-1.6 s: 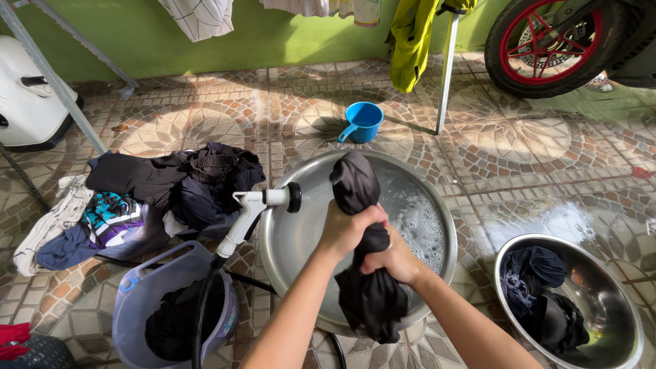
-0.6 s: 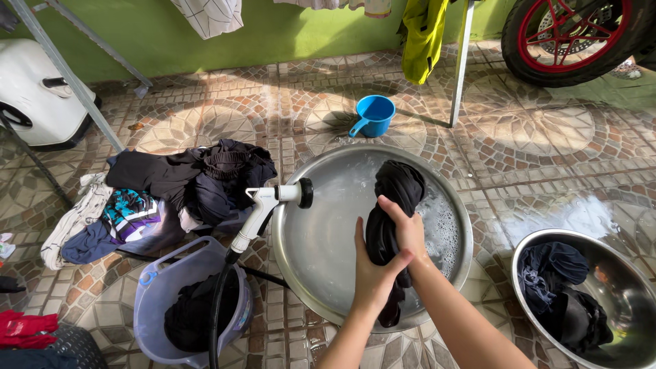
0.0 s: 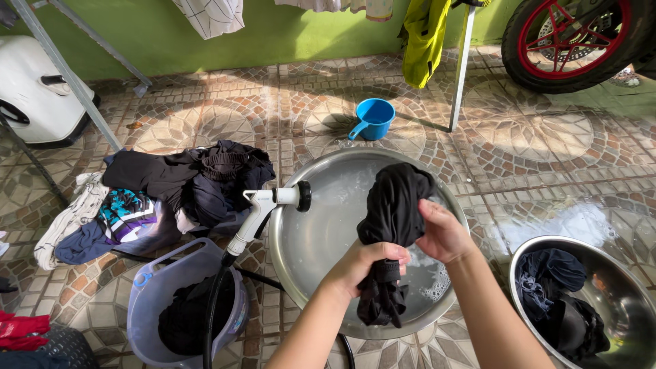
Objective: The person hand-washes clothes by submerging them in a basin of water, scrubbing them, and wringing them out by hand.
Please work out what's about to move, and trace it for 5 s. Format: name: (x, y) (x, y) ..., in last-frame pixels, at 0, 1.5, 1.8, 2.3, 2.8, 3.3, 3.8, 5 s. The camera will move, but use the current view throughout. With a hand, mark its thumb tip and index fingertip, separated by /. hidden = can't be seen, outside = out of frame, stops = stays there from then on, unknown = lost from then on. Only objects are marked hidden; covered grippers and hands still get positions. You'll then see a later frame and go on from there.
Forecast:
black garment: (390, 234) (400, 216) (368, 217) (347, 208) (323, 212) (331, 207) (349, 207) (374, 215)
left hand: (397, 249)/(403, 252) (410, 260)/(373, 238) (395, 248)/(394, 249) (361, 193)/(365, 192) (354, 195)/(358, 199) (387, 204)/(380, 208) (398, 216)/(395, 214) (412, 228)/(407, 225)
right hand: (424, 204)/(401, 200) (369, 234)/(379, 229) (353, 241)/(367, 224) (386, 190)/(376, 185) (422, 215)/(392, 192) (430, 193)/(415, 218) (411, 200)/(396, 208) (417, 205)/(412, 189)

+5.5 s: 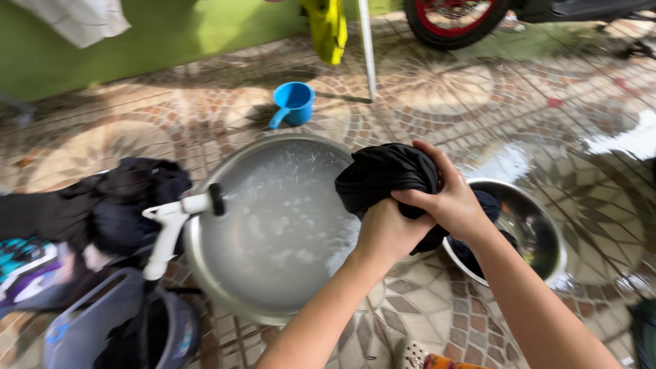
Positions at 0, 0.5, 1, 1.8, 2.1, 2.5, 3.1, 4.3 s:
black garment: (392, 187) (474, 216) (483, 245) stops
black garment with white tag: (133, 340) (133, 340) (133, 340) (133, 340) (133, 340) (133, 340) (133, 340) (156, 317)
left hand: (438, 212)/(423, 207) (516, 232)/(494, 221) (473, 222)/(456, 217) (406, 204)/(401, 193) (336, 206)/(334, 194) (220, 234)/(221, 221) (80, 302)/(84, 291) (13, 340)/(8, 331)
right hand: (399, 197)/(413, 144) (490, 203)/(509, 176) (495, 217)/(529, 193) (425, 199)/(427, 181) (351, 208)/(348, 192) (241, 245)/(234, 230) (126, 307)/(114, 296) outside/(93, 340)

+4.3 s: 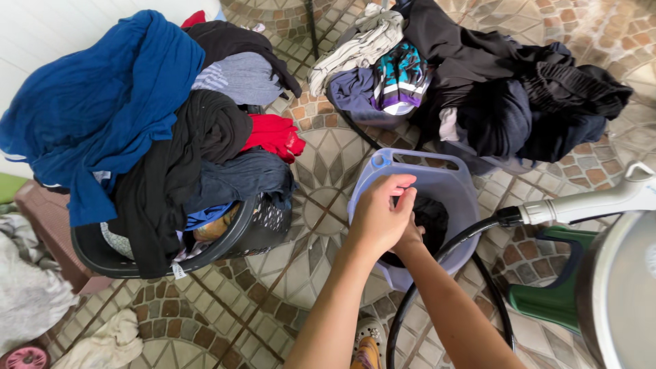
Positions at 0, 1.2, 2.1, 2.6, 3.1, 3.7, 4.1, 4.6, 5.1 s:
black garment with white tag: (422, 228) (425, 200) outside outside outside outside outside outside outside
left hand: (413, 191)/(411, 176) (413, 183)/(408, 167) (560, 259)/(560, 249) outside outside (647, 361)/(635, 312) outside/(648, 309) outside outside
right hand: (369, 234)/(377, 198) (435, 182)/(437, 178) outside outside outside outside outside outside unknown

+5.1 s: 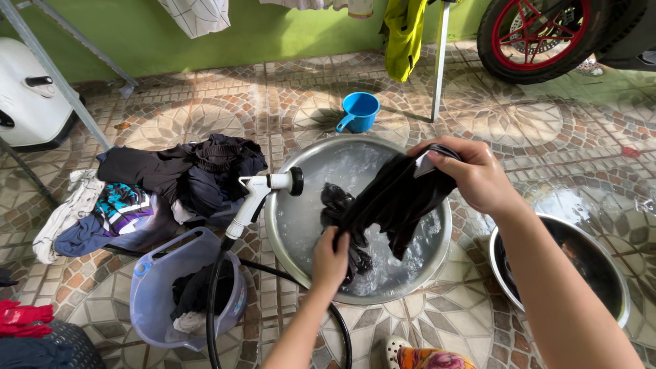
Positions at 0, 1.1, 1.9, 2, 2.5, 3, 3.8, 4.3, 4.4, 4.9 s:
black garment with white tag: (384, 205) (371, 211) (362, 216) (365, 218) (349, 232) (365, 228) (363, 211) (367, 211) (367, 215) (375, 237)
left hand: (347, 233)/(338, 230) (349, 270)/(341, 252) (341, 225)/(332, 207) (347, 217)/(341, 200) (329, 216)/(337, 221) (322, 221)/(317, 196) (350, 260)/(338, 215) (350, 271)/(342, 228) (349, 271)/(339, 232) (319, 246)/(342, 232)
right hand: (431, 155)/(414, 155) (366, 262)/(361, 240) (356, 245)/(348, 238) (349, 242)/(342, 234) (386, 220)/(387, 217) (411, 212)/(411, 196) (390, 240)/(379, 205) (390, 257)/(377, 229) (394, 261)/(380, 234) (405, 223)/(403, 186)

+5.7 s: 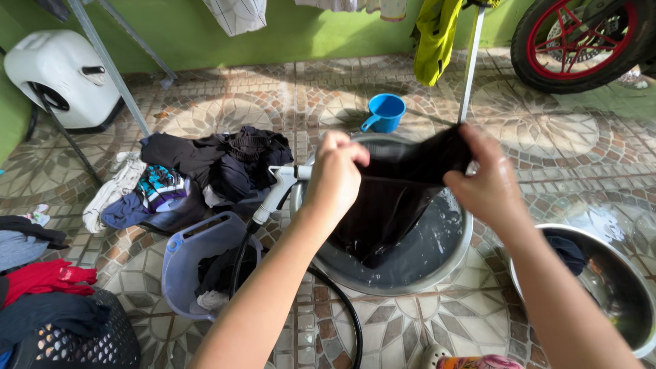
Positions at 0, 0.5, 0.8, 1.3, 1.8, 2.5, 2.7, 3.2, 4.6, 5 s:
black garment with white tag: (390, 200) (381, 209) (384, 213) (375, 206) (375, 210) (389, 200) (386, 186) (372, 224) (452, 193) (417, 181)
left hand: (349, 160)/(362, 158) (339, 206)/(336, 180) (355, 223)/(351, 189) (356, 257)/(362, 216) (354, 276)/(348, 246) (345, 198)/(351, 151) (360, 164)/(371, 127) (386, 227)/(383, 201) (374, 206)/(376, 198) (361, 149)/(366, 128)
right hand: (453, 174)/(466, 127) (437, 192)/(431, 187) (425, 225)/(420, 194) (410, 240)/(403, 213) (418, 257)/(404, 229) (455, 192)/(428, 147) (436, 168)/(416, 124) (385, 231)/(385, 220) (529, 130)/(516, 133) (517, 167)/(501, 173)

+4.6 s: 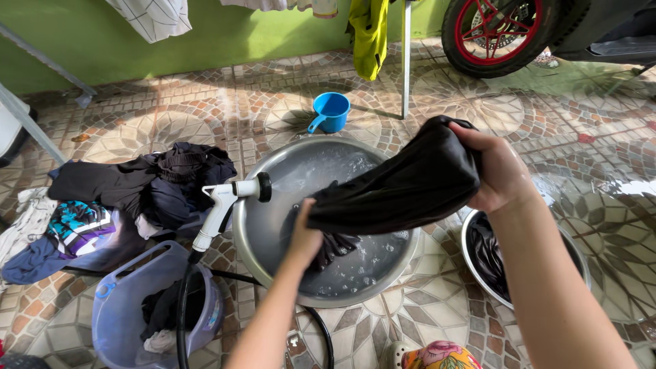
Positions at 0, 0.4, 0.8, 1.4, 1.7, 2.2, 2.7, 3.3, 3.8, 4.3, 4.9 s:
black garment with white tag: (395, 195) (358, 188) (365, 206) (350, 228) (341, 231) (334, 239) (332, 208) (337, 219) (325, 247) (328, 250) (322, 194)
left hand: (322, 215)/(323, 207) (293, 162)/(294, 139) (306, 193)/(314, 173) (318, 260)/(314, 226) (317, 260)/(313, 234) (314, 249)/(317, 237) (333, 194)/(333, 171) (327, 232)/(321, 178) (315, 220)/(309, 199) (326, 211)/(322, 198) (317, 212)/(315, 173)
right hand: (455, 125)/(443, 131) (452, 160)/(439, 168) (415, 195)/(418, 193) (358, 254)/(333, 207) (359, 248)/(334, 212) (350, 274)/(326, 211) (344, 213)/(319, 153) (341, 217)/(326, 183) (342, 261)/(324, 228) (342, 251)/(324, 223) (323, 174)/(318, 135)

